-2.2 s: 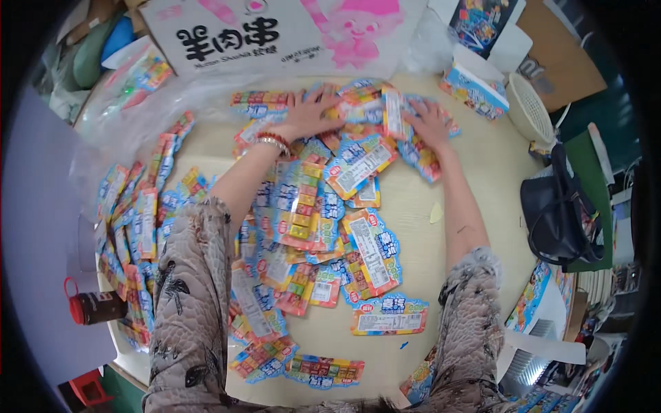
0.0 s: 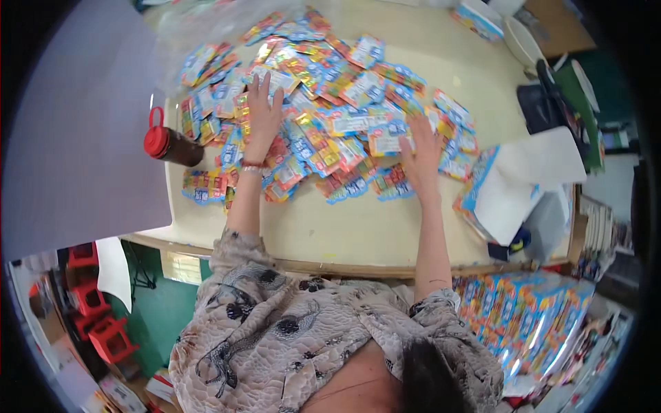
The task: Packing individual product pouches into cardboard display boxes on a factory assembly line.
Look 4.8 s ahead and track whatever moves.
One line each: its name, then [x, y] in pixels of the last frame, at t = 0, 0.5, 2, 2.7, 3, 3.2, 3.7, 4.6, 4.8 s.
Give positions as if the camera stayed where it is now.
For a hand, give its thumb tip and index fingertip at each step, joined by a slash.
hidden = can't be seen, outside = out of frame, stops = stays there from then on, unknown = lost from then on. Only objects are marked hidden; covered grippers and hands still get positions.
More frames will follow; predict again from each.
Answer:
stack of colorful candy pouches: hidden hidden [385, 195] [364, 257] [346, 246] [336, 232] [337, 224] stops
left hand: [289, 92]/[280, 73] [312, 154]/[304, 127] [334, 208]/[319, 181] [365, 248]/[365, 197] [330, 240]/[349, 204] [325, 245]/[321, 227] [332, 238]/[318, 226] [325, 245]/[318, 222] [325, 235]/[303, 206]
right hand: [407, 139]/[416, 116] [383, 154]/[401, 131] [397, 190]/[402, 177] [384, 246]/[372, 241] [355, 243]/[338, 243] [351, 195]/[336, 173] [352, 186]/[353, 169] [366, 180]/[349, 176] [356, 207]/[349, 198]

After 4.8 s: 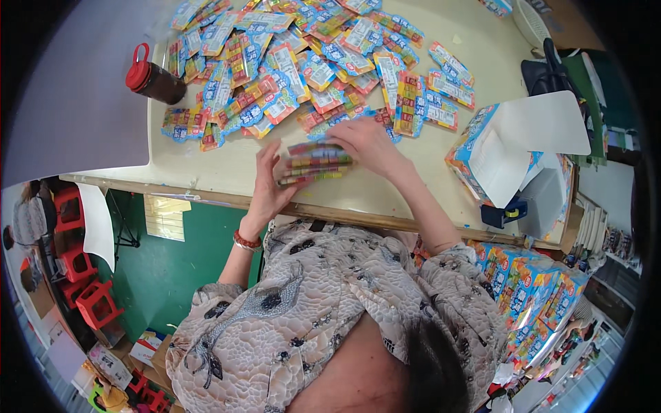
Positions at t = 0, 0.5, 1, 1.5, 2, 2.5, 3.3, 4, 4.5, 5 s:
stack of colorful candy pouches: [316, 165] [331, 162] [330, 170] [333, 170] [332, 169] [335, 178] [295, 166] [303, 171] [311, 172] [312, 175]
colorful candy pouch: [409, 103] [408, 102] [341, 146] hidden hidden hidden hidden hidden hidden hidden
colorful candy pouch: [388, 78] [388, 78] [388, 78] [394, 81] [371, 89] hidden hidden hidden hidden hidden
colorful candy pouch: hidden hidden hidden hidden hidden hidden hidden [312, 89] [345, 120] [377, 152]
left hand: [302, 175]/[280, 141] [317, 183]/[315, 150] [317, 189]/[312, 156] [321, 189]/[314, 151] [321, 190]/[313, 155] [324, 194]/[320, 157] [282, 193]/[265, 152] [298, 189]/[280, 152] [304, 192]/[291, 157] [302, 193]/[293, 155]
right hand: [337, 145]/[329, 135] [397, 108]/[431, 94] [357, 134]/[354, 128] [409, 88]/[423, 67] [405, 93]/[376, 83] [423, 115]/[417, 89] [336, 144]/[329, 121] [330, 91]/[338, 78] [389, 92]/[396, 80] [377, 138]/[372, 126]

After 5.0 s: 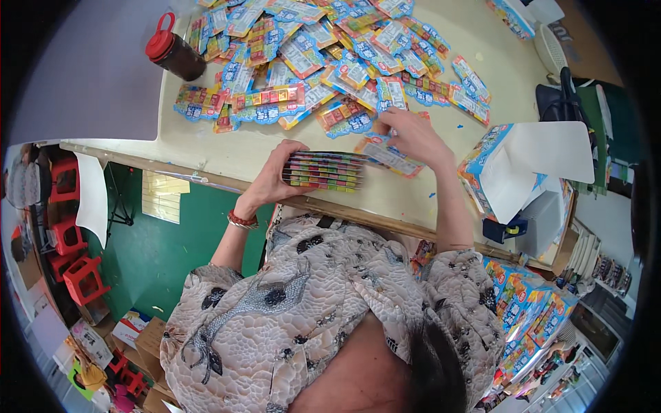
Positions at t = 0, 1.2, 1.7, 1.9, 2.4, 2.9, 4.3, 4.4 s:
stack of colorful candy pouches: [324, 170] [332, 174] [330, 175] [332, 175] [343, 177] [351, 169] stops
colorful candy pouch: [268, 104] [268, 104] [257, 106] [277, 112] [383, 130] hidden hidden hidden
left hand: [312, 188]/[307, 149] [317, 193]/[315, 138] [316, 194]/[316, 138] [318, 196]/[317, 140] [328, 197]/[329, 139] [338, 197]/[323, 120] [336, 200]/[323, 133] [336, 201]/[323, 133]
right hand: [393, 142]/[389, 129] [383, 140]/[380, 130] [266, 110]/[257, 81] [276, 112]/[268, 88] [400, 137]/[400, 121] [394, 161]/[376, 142] [390, 175]/[387, 148] [390, 175]/[387, 148]

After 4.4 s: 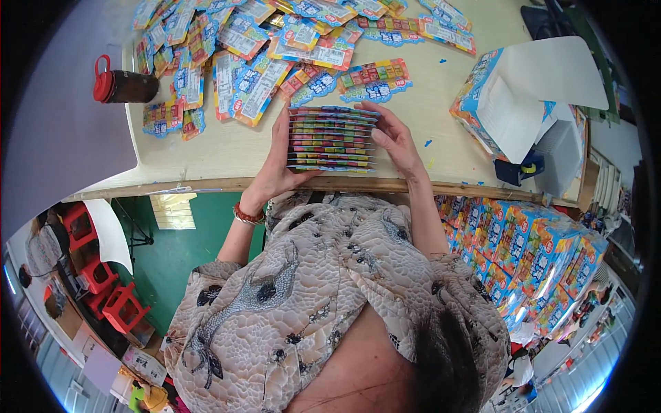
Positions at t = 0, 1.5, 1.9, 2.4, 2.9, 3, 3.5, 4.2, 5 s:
open cardboard display box: [501, 103] [501, 103] [517, 107] [481, 113] [456, 110] [456, 110] [456, 110] [456, 110] [470, 119]
stack of colorful candy pouches: [330, 138] [328, 140] [327, 141] [327, 140] [330, 141] [328, 142] [328, 140] [343, 150] [460, 122]
left hand: [322, 173]/[287, 107] [319, 171]/[279, 106] [316, 170]/[296, 108] [314, 167]/[299, 107] [317, 170]/[303, 105] [316, 171]/[301, 104] [310, 167]/[303, 113] [313, 167]/[322, 112] [434, 128]/[472, 94]
right hand: [372, 132]/[364, 103] [354, 176]/[368, 101] [468, 118]/[490, 101] [455, 138]/[452, 126] [352, 190]/[358, 98] [352, 194]/[351, 109] [382, 169]/[392, 117] [367, 181]/[369, 120] [455, 150]/[490, 119]

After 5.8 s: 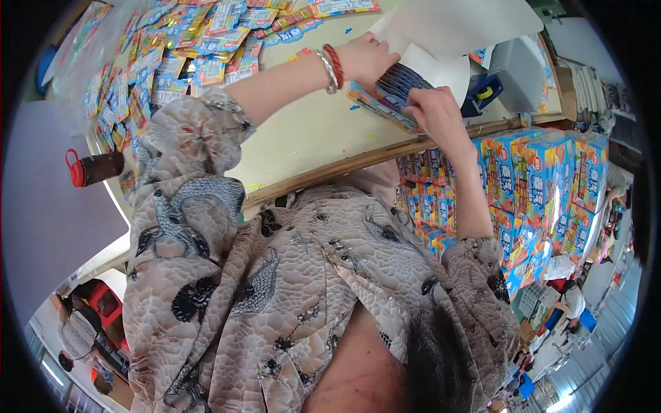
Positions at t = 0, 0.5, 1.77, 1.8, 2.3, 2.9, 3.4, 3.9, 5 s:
open cardboard display box: [418, 83] [419, 79] [418, 59] [418, 58] [419, 59] [416, 57] [421, 62] [428, 57] [408, 48]
stack of colorful candy pouches: [403, 88] [412, 93] [402, 67] [402, 66] [401, 69] [396, 68] [408, 76] [413, 82] [407, 63]
left hand: [378, 98]/[386, 61] [389, 106]/[396, 54] [363, 80]/[402, 39] [363, 80]/[401, 39] [371, 81]/[400, 40] [373, 76]/[399, 39] [365, 95]/[402, 41] [399, 97]/[430, 50] [231, 43]/[194, 49]
right hand: [411, 107]/[418, 106] [453, 77]/[480, 66] [414, 84]/[408, 81] [414, 84]/[408, 80] [406, 86]/[406, 79] [407, 87]/[406, 80] [461, 76]/[486, 70] [444, 54]/[459, 39] [264, 59]/[240, 36]

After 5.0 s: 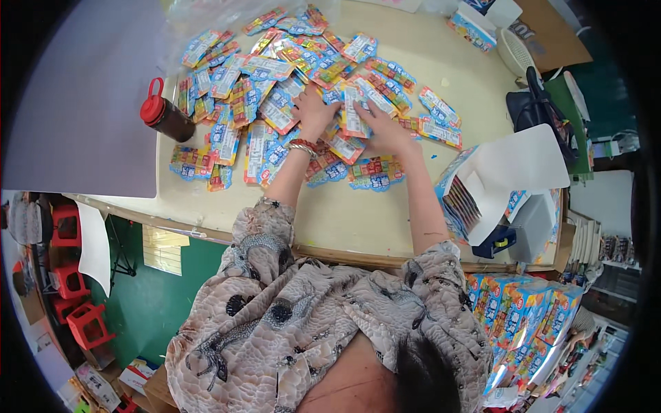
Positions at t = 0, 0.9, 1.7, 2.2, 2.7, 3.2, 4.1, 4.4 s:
small stack of colorful candy pouches: [349, 116] [329, 116] [338, 128] [348, 144] [358, 145] [359, 165] [333, 207] [331, 212]
colorful candy pouch: hidden hidden hidden [345, 187] [353, 191] [297, 193] [344, 149] [344, 149]
left hand: [341, 106]/[309, 87] [313, 109]/[311, 115] [312, 125]/[314, 125] [341, 140]/[326, 126] [339, 199]/[337, 199] [306, 228]/[298, 227] [324, 224]/[304, 171] [318, 219]/[308, 179]
right hand: [360, 138]/[354, 107] [328, 102]/[336, 95] [362, 124]/[357, 114] [352, 155]/[354, 141] [365, 157]/[365, 147] [365, 177]/[367, 163] [347, 225]/[353, 183] [342, 234]/[350, 193]

